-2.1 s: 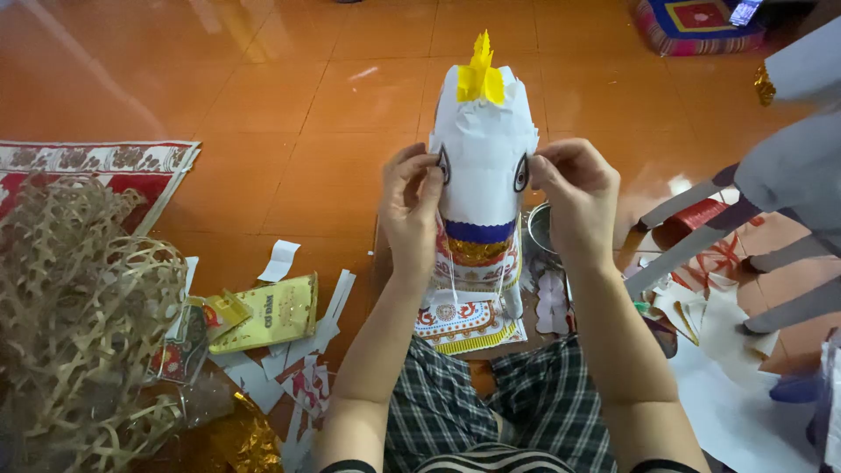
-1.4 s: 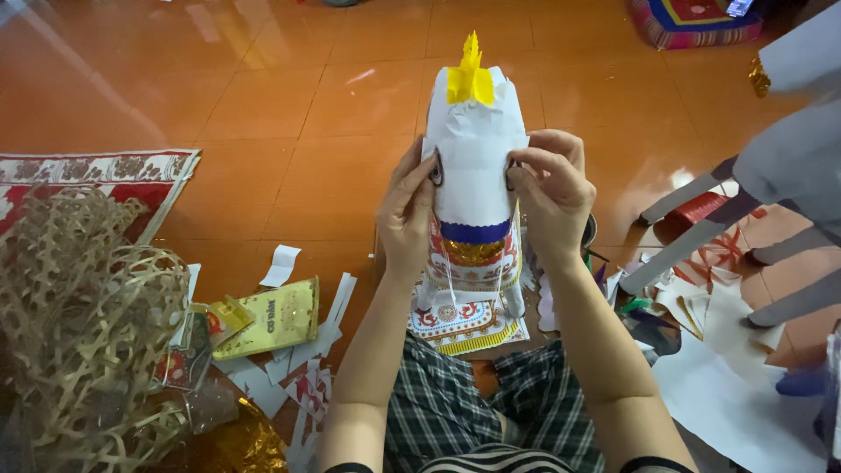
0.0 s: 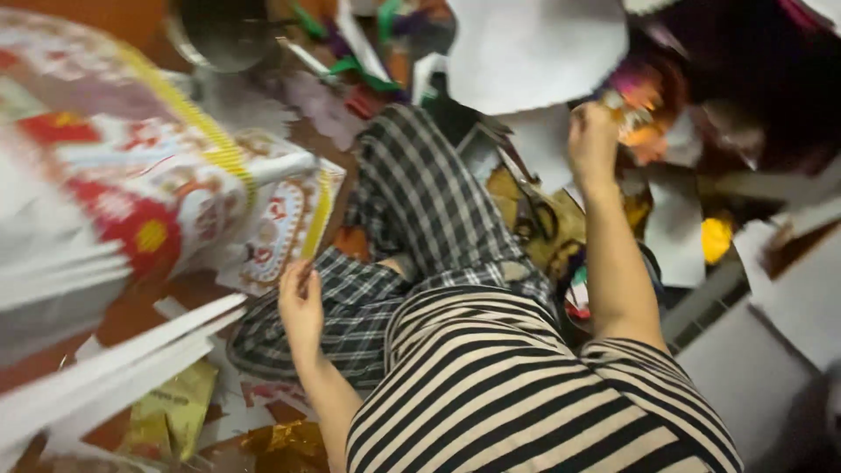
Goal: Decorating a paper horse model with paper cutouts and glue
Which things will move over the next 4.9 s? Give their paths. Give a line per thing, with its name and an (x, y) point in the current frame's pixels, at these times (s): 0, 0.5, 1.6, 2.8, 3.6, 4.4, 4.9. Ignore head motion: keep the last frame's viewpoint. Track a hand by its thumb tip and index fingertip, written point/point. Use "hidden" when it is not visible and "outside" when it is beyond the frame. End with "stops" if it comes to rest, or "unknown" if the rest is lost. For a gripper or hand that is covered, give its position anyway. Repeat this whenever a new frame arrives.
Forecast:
magenta paper cutout: hidden hidden hidden hidden (515, 63) (396, 172) (400, 183)
white paper cutout: hidden hidden hidden hidden (504, 80) (421, 195) (457, 153)
left hand: (314, 273)/(308, 260) (347, 245)/(344, 231) (366, 249)/(359, 234) (364, 257)/(359, 239) (365, 260)/(361, 242) (407, 182)/(390, 163) (381, 170)/(377, 175)
right hand: (576, 116)/(574, 115) (634, 122)/(624, 125) (509, 104)/(507, 99) (507, 84)/(518, 74) (519, 84)/(521, 74) (436, 194)/(415, 152) (466, 161)/(464, 134)

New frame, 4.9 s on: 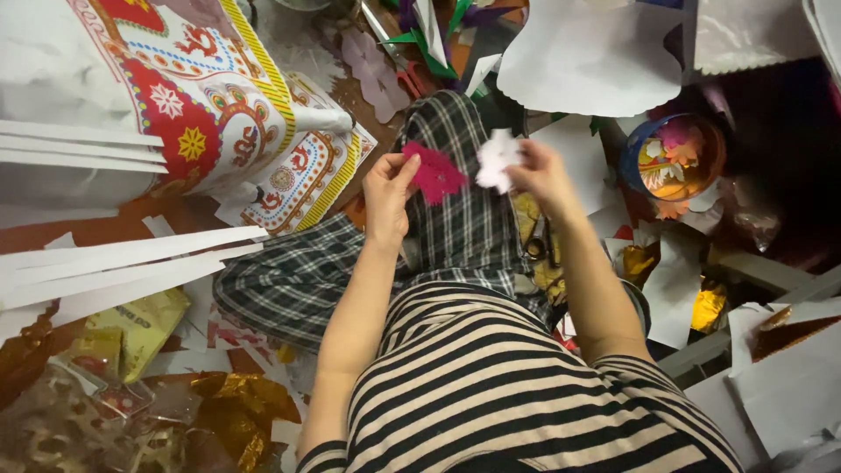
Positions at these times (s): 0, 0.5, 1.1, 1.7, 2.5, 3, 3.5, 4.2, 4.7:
magenta paper cutout: (435, 172) (384, 208) (323, 240) (238, 337) (131, 453) (124, 437) (122, 440) (223, 369) outside
long glue stick: hidden hidden (327, 16) outside outside (15, 0) outside hidden hidden
left hand: (421, 154)/(414, 158) (371, 182)/(364, 176) (307, 235)/(302, 227) (252, 307)/(257, 301) (129, 385)/(129, 373) (104, 382)/(96, 337) (116, 377)/(99, 340) (269, 325)/(236, 335) (68, 438)/(33, 466)
right hand: (503, 170)/(508, 143) (411, 64)/(404, 50) (348, 59)/(339, 36) outside (87, 164)/outside outside outside (266, 186)/(265, 196) (74, 392)/(90, 355)

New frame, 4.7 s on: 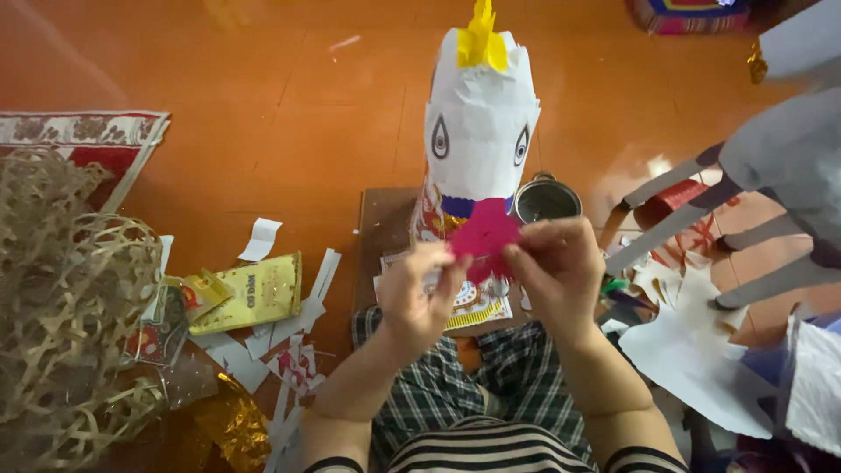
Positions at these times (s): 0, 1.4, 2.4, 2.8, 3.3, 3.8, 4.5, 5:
magenta paper cutout: (485, 239) (482, 136) stops
left hand: (466, 265)/(454, 261) (455, 152)/(438, 119) (449, 169)/(440, 181) (447, 164)/(426, 168) (437, 208)/(433, 168) (486, 256)/(484, 189) (483, 258)/(482, 198) (421, 273)/(386, 220)
right hand: (501, 249)/(535, 240) (523, 145)/(524, 127) (505, 166)/(509, 179) (501, 165)/(506, 178) (536, 186)/(534, 163) (485, 240)/(499, 173) (622, 246)/(623, 224) (625, 388)/(622, 387)

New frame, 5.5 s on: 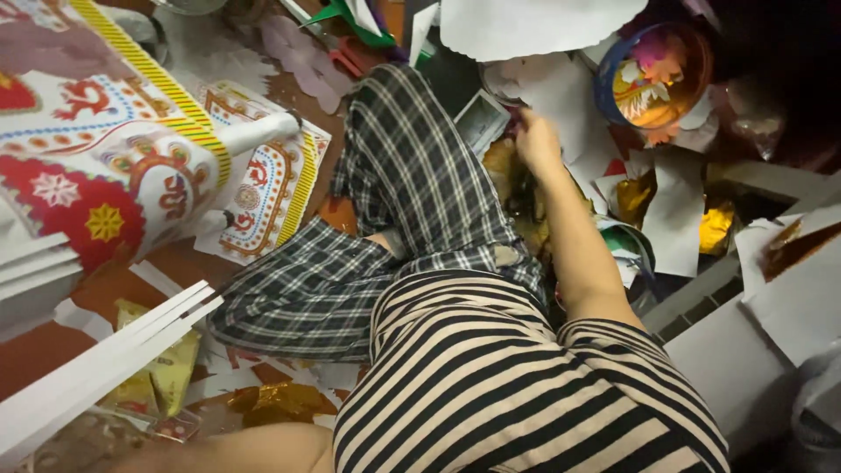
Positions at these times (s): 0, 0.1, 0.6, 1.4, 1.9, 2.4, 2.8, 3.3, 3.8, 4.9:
large curved white paper sheet: (539, 24) (539, 24) (539, 7) outside outside stops
left hand: (163, 422)/(114, 424) (174, 392)/(133, 394) (219, 290)/(216, 295) (220, 290)/(210, 288) (220, 293)/(212, 291) (221, 294)/(211, 295) (221, 291)/(217, 295) (217, 297)/(219, 298) (154, 335)/(140, 330) outside
right hand: (517, 127)/(512, 113) (514, 128)/(511, 114) outside/(512, 12) (485, 6)/(493, 1) (430, 85)/(428, 73) (442, 93)/(442, 87) (438, 82)/(442, 74) (455, 81)/(459, 61) (427, 27)/outside unknown

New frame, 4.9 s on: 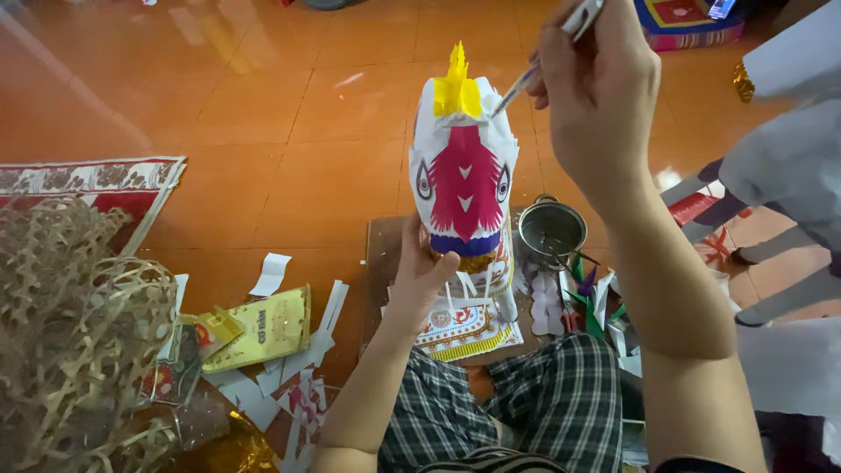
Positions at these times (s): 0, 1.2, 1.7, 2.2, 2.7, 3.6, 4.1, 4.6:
white and blue pen: (545, 59) (377, 45) (431, 86) (476, 120) (517, 151) (634, 416) (635, 427) (636, 439)
pointed folded white paper piece: (626, 329) (626, 329) (626, 329) (626, 329) (626, 329) (626, 329) (626, 339) (586, 356)
left hand: (454, 253)/(435, 203) (460, 257)/(433, 203) (463, 261)/(428, 205) (421, 247)/(387, 202) (423, 149)/(451, 106) (449, 357)/(455, 352) (500, 377)/(507, 369) (545, 379)/(545, 376)
right hand: (559, 33)/(555, 41) (398, 57)/(416, 66) (423, 90)/(451, 95) (533, 61)/(588, 100) (507, 139)/(476, 118) (630, 423)/(629, 418) (622, 359)/(623, 360) (560, 380)/(557, 382)

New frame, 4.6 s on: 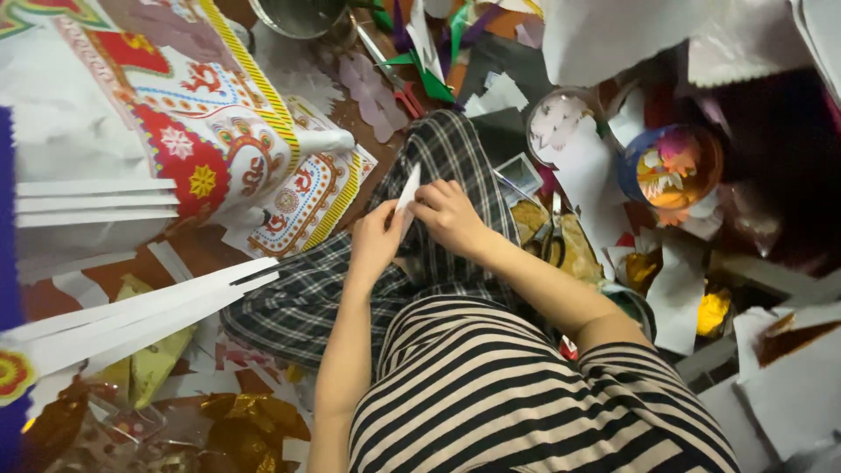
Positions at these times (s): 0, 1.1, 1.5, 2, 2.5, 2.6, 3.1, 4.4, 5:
pointed folded white paper piece: (409, 188) (361, 212) (359, 208) (374, 217) (365, 213) (354, 208) (352, 196) (382, 196) (386, 194)
left hand: (401, 209)/(401, 200) (347, 221)/(350, 213) (350, 218)/(354, 225) (367, 230)/(370, 218) (357, 223)/(359, 214) (348, 219)/(350, 214) (366, 195)/(370, 190) (379, 210)/(385, 212) (386, 210)/(389, 209)
right hand: (411, 206)/(411, 207) (621, 172)/(618, 169) (558, 132)/(557, 127) (285, 54)/(271, 24) (285, 53)/(271, 32) (297, 68)/(284, 43) (357, 192)/(346, 195) (667, 168)/(671, 153) (654, 146)/(663, 130)

